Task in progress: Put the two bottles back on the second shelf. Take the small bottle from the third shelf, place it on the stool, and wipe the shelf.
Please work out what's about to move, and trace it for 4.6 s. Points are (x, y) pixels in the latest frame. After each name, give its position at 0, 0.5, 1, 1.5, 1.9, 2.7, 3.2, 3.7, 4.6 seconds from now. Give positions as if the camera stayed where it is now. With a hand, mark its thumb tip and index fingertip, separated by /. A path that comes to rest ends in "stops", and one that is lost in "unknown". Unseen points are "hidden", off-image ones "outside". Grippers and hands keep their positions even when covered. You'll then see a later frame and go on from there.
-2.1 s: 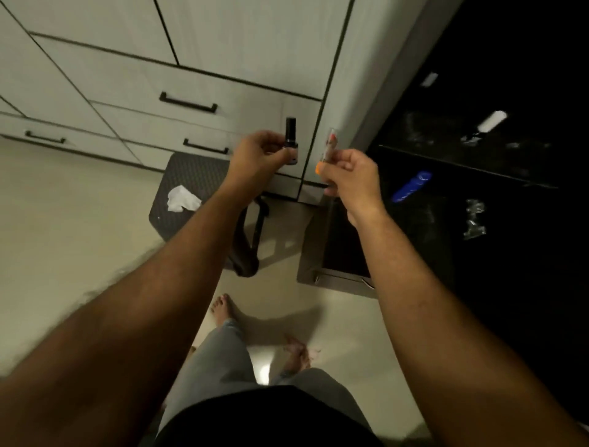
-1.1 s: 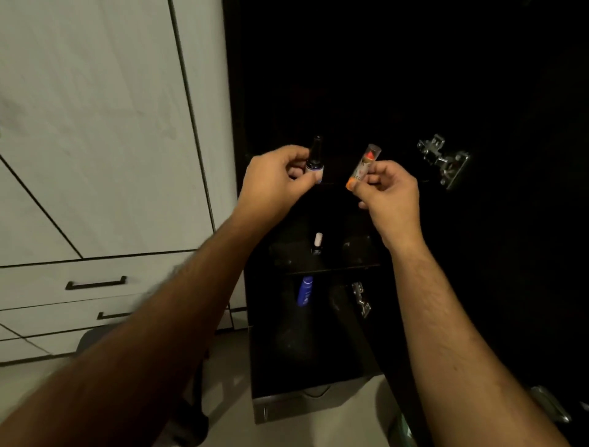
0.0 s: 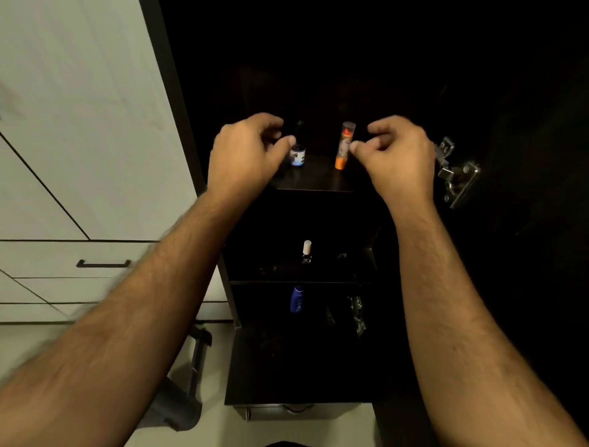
small nail polish bottle with white cap: (306, 253) (306, 253) (306, 253) (307, 251) (306, 256) (191, 320) (79, 357) (89, 335) (131, 337)
crumpled white tissue: (94, 357) (94, 357) (94, 357) (94, 357) (94, 357) (94, 357) (94, 357) (94, 357) (110, 359)
left hand: (292, 134)/(279, 115) (275, 233)/(273, 223) (283, 268)/(281, 257) (299, 259)/(299, 246) (302, 262)/(302, 254) (191, 326)/(190, 326) (74, 363)/(80, 359) (75, 347)/(83, 340) (89, 345)/(95, 341)
right hand: (351, 140)/(368, 126) (288, 243)/(292, 251) (317, 277)/(319, 271) (315, 262)/(312, 248) (310, 263)/(309, 260) (201, 326)/(197, 322) (84, 367)/(83, 361) (93, 341)/(94, 337) (131, 340)/(134, 338)

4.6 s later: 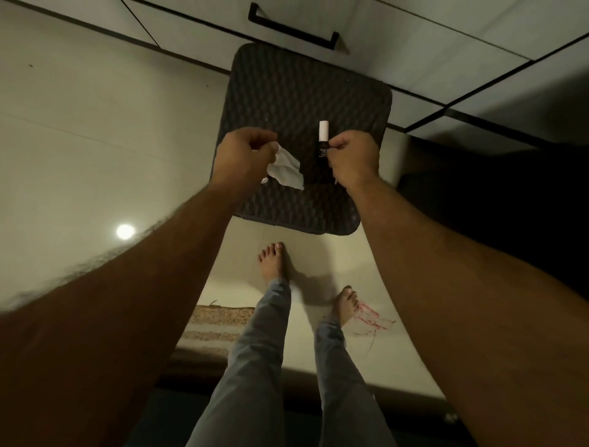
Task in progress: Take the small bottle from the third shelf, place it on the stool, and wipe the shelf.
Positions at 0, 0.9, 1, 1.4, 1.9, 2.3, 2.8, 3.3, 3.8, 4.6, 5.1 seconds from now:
crumpled white tissue: (285, 168) (316, 163) (358, 177) outside hidden hidden outside outside outside outside outside
left hand: (272, 144)/(274, 135) (312, 184)/(315, 186) (359, 207)/(364, 209) outside unknown
right hand: (327, 148)/(327, 143) (330, 183)/(325, 172) (376, 194)/(365, 180) outside unknown

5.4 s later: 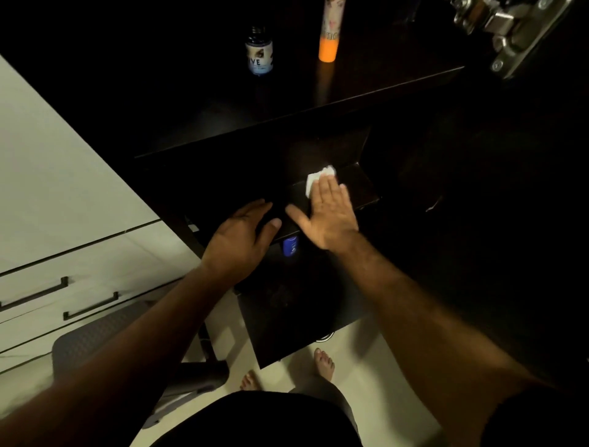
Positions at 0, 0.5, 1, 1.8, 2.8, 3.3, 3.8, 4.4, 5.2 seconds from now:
crumpled white tissue: (318, 179) (302, 186) (292, 191) (306, 185) (268, 202) (252, 206) (219, 235) (230, 231) (216, 237)
left hand: (275, 220)/(268, 200) (265, 233)/(257, 210) (267, 271)/(246, 239) (217, 291)/(204, 260) (187, 284)/(171, 244) (192, 276)/(174, 242) (179, 281)/(173, 241) (160, 280)/(162, 236) (174, 272)/(171, 237)
right hand: (289, 207)/(320, 180) (282, 213)/(302, 186) (280, 219)/(290, 190) (289, 204)/(312, 182) (267, 229)/(276, 197) (250, 233)/(257, 200) (233, 280)/(206, 226) (265, 264)/(228, 223) (220, 265)/(207, 237)

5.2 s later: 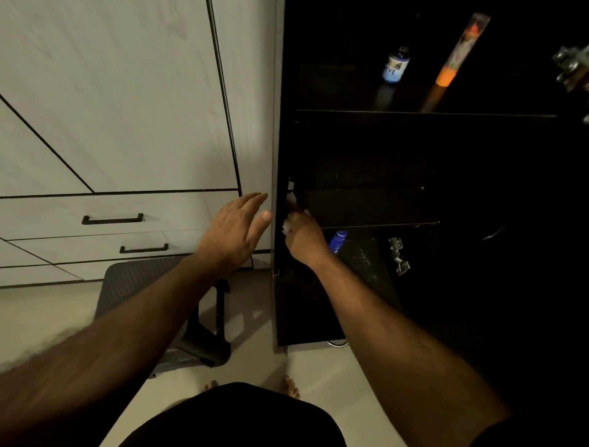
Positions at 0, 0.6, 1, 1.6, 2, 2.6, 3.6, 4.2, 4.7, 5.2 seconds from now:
crumpled white tissue: (290, 207) (281, 228) (280, 226) (287, 205) (292, 192) (295, 176) (295, 173) (310, 196) (372, 223) (368, 190)
left hand: (270, 211)/(264, 191) (229, 181)/(246, 179) (244, 172)/(259, 168) (236, 166)/(255, 163) (247, 134)/(259, 133) (282, 171)/(250, 132) (280, 184)/(241, 137) (295, 224)/(266, 172) (319, 229)/(311, 167) (328, 181)/(343, 114)
right hand: (286, 230)/(282, 206) (308, 193)/(299, 182) (306, 189)/(294, 183) (319, 159)/(293, 158) (319, 155)/(289, 148) (337, 106)/(269, 130) (351, 123)/(285, 119) (315, 190)/(305, 188) (379, 222)/(373, 214) (375, 190)/(373, 191)

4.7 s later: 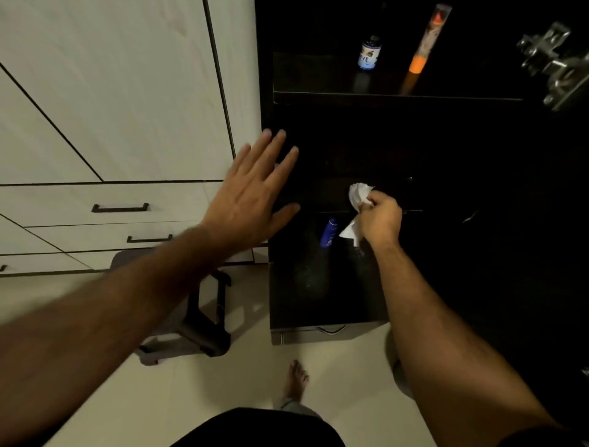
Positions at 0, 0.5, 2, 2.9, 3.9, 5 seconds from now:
crumpled white tissue: (358, 207) (352, 174) (330, 150) (387, 129) (376, 109) (407, 172)
left hand: (297, 202)/(291, 144) (306, 157)/(317, 94) (303, 198)/(291, 158) (337, 198)/(314, 159) (357, 194)/(338, 153) (339, 188)/(318, 146)
right hand: (365, 206)/(359, 198) (360, 175)/(356, 174) (332, 149)/(332, 147) (393, 116)/(399, 115) (382, 115)/(381, 103) (380, 164)/(402, 159)

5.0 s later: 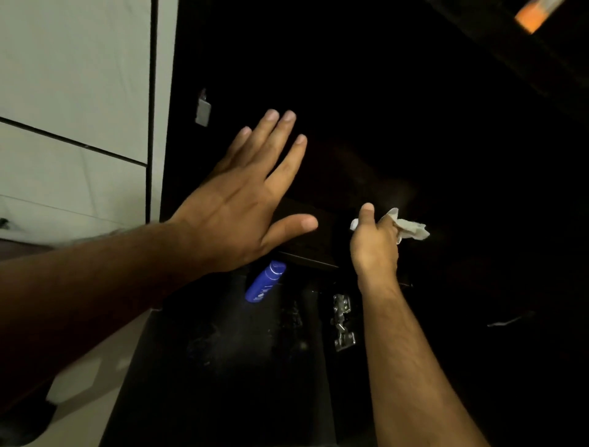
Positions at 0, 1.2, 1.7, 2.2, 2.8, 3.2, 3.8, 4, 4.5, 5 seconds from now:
crumpled white tissue: (401, 226) (318, 7) (267, 129) (280, 134) (295, 140) (368, 192) (340, 205) (377, 222) (253, 182) (243, 226)
left hand: (318, 211)/(298, 128) (281, 170)/(238, 20) (288, 167)/(248, 28) (294, 180)/(250, 45) (333, 221)/(303, 103) (356, 230)/(334, 128) (360, 247)/(339, 166) (358, 255)/(335, 174) (259, 292)/(237, 197) (219, 319)/(190, 219)
right hand: (370, 203)/(393, 208) (266, 76)/(288, 22) (221, 172)/(212, 118) (238, 176)/(239, 182) (288, 165)/(292, 167) (367, 195)/(365, 191) (352, 217)/(343, 218) (384, 235)/(380, 225) (251, 201)/(252, 187) (233, 239)/(230, 229)

